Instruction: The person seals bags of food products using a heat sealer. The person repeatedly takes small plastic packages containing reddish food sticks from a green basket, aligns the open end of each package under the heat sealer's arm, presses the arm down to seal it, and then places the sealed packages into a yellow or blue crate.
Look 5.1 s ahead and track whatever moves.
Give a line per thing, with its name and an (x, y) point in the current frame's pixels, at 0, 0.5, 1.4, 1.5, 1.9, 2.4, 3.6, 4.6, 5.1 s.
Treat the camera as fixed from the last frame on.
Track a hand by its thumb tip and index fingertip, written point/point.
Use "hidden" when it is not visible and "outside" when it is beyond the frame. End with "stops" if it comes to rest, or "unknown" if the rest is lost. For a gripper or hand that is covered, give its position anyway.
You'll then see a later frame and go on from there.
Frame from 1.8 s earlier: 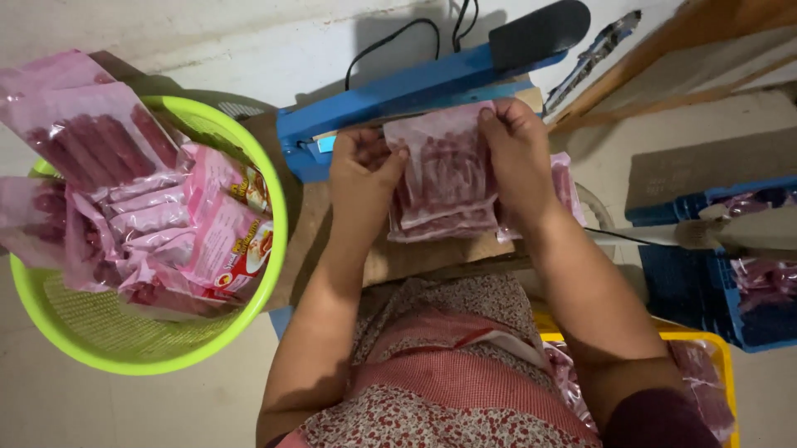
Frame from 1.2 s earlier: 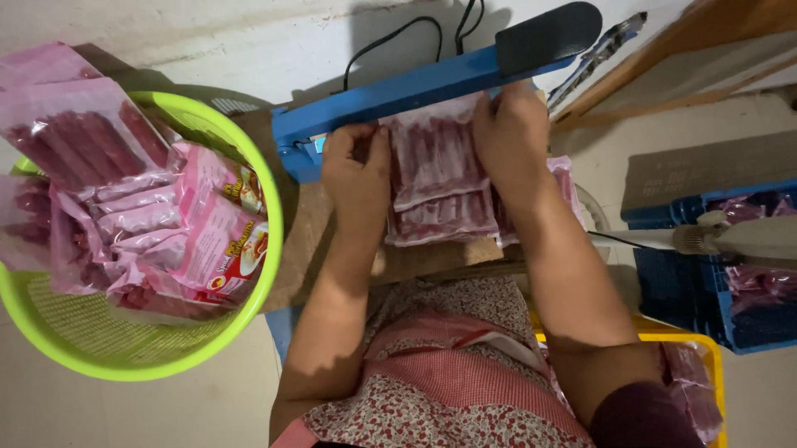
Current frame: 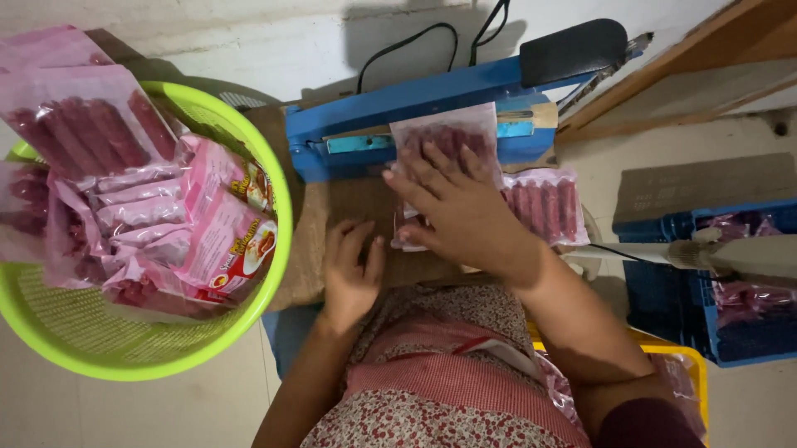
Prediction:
blue heat sealer arm with black handle: (463, 83) (468, 88) (437, 121) (433, 121) (440, 111) (442, 108) (464, 88) stops
pink plastic pack of red sausages: (447, 156) (447, 164) (447, 164) (447, 164) (447, 164) (447, 164) (488, 157) (541, 212) (550, 212)
pink plastic pack of red sausages: (90, 127) (90, 127) (90, 127) (90, 127) (90, 127) (90, 127) (90, 127) (90, 127) (106, 126)
left hand: (377, 236)/(372, 221) (377, 244)/(375, 233) (378, 238)/(379, 232) (379, 239)/(379, 233) (376, 244)/(376, 237) (379, 245)/(380, 240) (378, 246)/(382, 241) (135, 204)/(108, 177) (103, 151)/(62, 147)
right hand: (395, 235)/(387, 175) outside (544, 68)/(522, 21) (543, 71)/(521, 22) (552, 57)/(535, 32) (562, 93)/(564, 70) (517, 165)/(548, 117) (533, 226)/(557, 187) (525, 244)/(537, 205)

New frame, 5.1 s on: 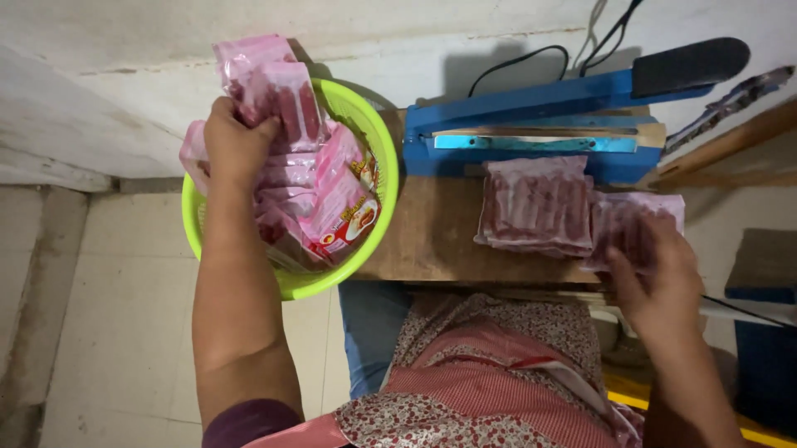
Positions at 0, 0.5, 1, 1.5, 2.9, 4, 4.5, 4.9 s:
blue heat sealer arm with black handle: (579, 93) (579, 93) (579, 93) (579, 93) (579, 93) (536, 109) (551, 113) (564, 100)
pink plastic pack of red sausages: (279, 106) (454, 189) (531, 236) (536, 195) (529, 165) stops
left hand: (274, 123)/(251, 116) (425, 208)/(400, 177) (485, 213)/(484, 212) (492, 162)/(490, 166) (456, 227)/(451, 218) (465, 231)/(462, 222) (464, 239)/(463, 232) (465, 239)/(466, 233)
right hand: (614, 250)/(632, 215) (511, 204)/(511, 177) (600, 215)/(593, 204) (593, 155)/(590, 151) outside (675, 94)/(642, 49) (677, 84)/(681, 74) (586, 156)/(636, 130)

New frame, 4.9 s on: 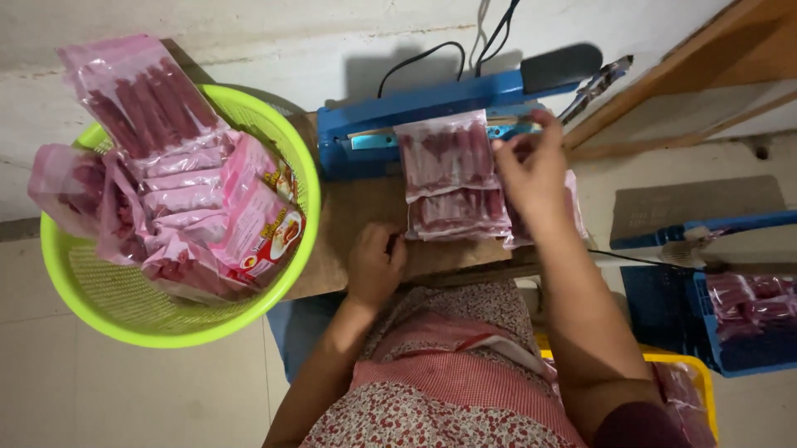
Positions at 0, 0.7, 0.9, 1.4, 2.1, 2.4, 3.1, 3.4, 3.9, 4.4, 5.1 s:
pink plastic pack of red sausages: (446, 154) (494, 167) (567, 189) (553, 209) stops
pink plastic pack of red sausages: (142, 100) (142, 100) (142, 100) (149, 98) (144, 94) (161, 102) (253, 117) (426, 199) (445, 181) (438, 162) (434, 157)
left hand: (398, 236)/(399, 231) (401, 255)/(399, 246) (373, 281)/(376, 274) (127, 120)/(80, 103) (124, 95)/(92, 100) (173, 125)/(100, 86) (223, 126)/(204, 128) (396, 197)/(384, 186) (398, 147)/(399, 154) (404, 148)/(385, 141) (375, 226)/(364, 213)
right hand: (495, 143)/(532, 115) (515, 165)/(555, 125) (582, 193)/(624, 146) (574, 205)/(584, 184) (566, 190)/(573, 170) (493, 231)/(497, 203) (379, 180)/(383, 123) (470, 157)/(459, 160) (484, 138)/(479, 147) (472, 111)/(495, 140) unknown

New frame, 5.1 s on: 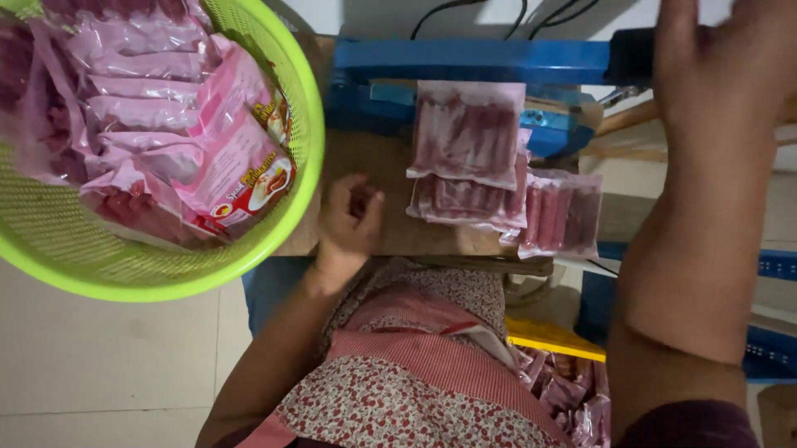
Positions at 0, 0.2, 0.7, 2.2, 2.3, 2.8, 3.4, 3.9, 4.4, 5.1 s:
blue heat sealer arm with black handle: (528, 63) (523, 62) (491, 81) (532, 65) stops
pink plastic pack of red sausages: (467, 132) (467, 132) (467, 132) (459, 131) (461, 137) (608, 219) (554, 213) (550, 220) stops
pink plastic pack of red sausages: outside outside outside outside outside outside outside outside (246, 61) (436, 248)
left hand: (378, 196)/(366, 177) (384, 200)/(373, 179) (386, 200)/(379, 184) (382, 204)/(380, 193) (382, 204)/(381, 193) (382, 208)/(382, 193) (247, 222)/(247, 213) outside (224, 104)/(179, 73) (399, 222)/(403, 216)

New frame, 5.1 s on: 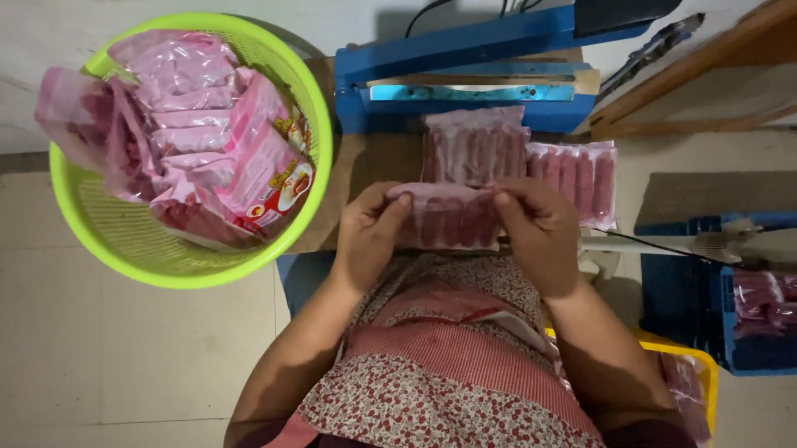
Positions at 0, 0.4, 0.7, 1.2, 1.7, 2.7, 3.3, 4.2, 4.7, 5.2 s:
blue heat sealer arm with black handle: (511, 35) (511, 35) (511, 35) (511, 35) (508, 31) (478, 70) (484, 70) (503, 33) stops
pink plastic pack of red sausages: (448, 217) (461, 144) (460, 122) (464, 115) (459, 122) (459, 122) (459, 122) (455, 111) (412, 126) (371, 175)
left hand: (409, 192)/(412, 188) (413, 92)/(419, 96) (424, 113)/(402, 90) (408, 106)/(399, 107) (389, 174)/(380, 163) (400, 180)/(392, 167) (395, 183)/(392, 172) (432, 111)/(419, 112) (384, 135)/(378, 136) (369, 199)/(343, 162)
right hand: (495, 191)/(489, 183) (508, 96)/(506, 94) (499, 72)/(500, 78) (542, 78)/(540, 70) outside (578, 29)/outside (589, 17)/outside (574, 150)/(623, 108) (536, 179)/(563, 141) (542, 174)/(561, 140)

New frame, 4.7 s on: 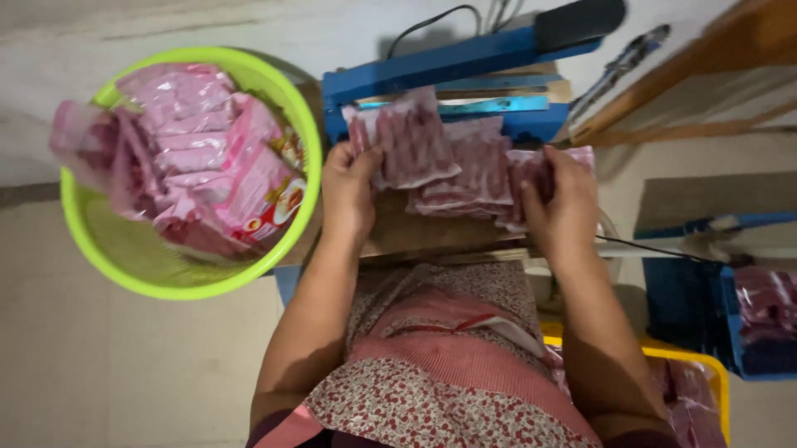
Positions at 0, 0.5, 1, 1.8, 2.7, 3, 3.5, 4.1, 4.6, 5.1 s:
blue heat sealer arm with black handle: (476, 52) (476, 52) (476, 52) (476, 52) (476, 52) (476, 52) (476, 52) (476, 52) (472, 60) (453, 84)
pink plastic pack of red sausages: (402, 141) (366, 187) (355, 183) stops
pink plastic pack of red sausages: (85, 141) (85, 141) (85, 141) (122, 149) (447, 190) (468, 195) (455, 131) (457, 126) (450, 125) (450, 125)
left hand: (376, 150)/(372, 151) (364, 211)/(339, 176) (107, 180)/(54, 171) (51, 158)/(50, 175) (443, 199)/(426, 177) (429, 176)/(427, 173) (421, 117)/(394, 100) (407, 113)/(401, 110) (402, 190)/(397, 179) (396, 223)/(391, 211)
right hand: (523, 186)/(546, 149) (527, 181)/(543, 148) (533, 194)/(543, 172) (449, 196)/(456, 159) (492, 169)/(486, 157) (518, 164)/(510, 166) (489, 82)/(481, 91) (510, 89)/(517, 83) outside (549, 41)/(531, 6)

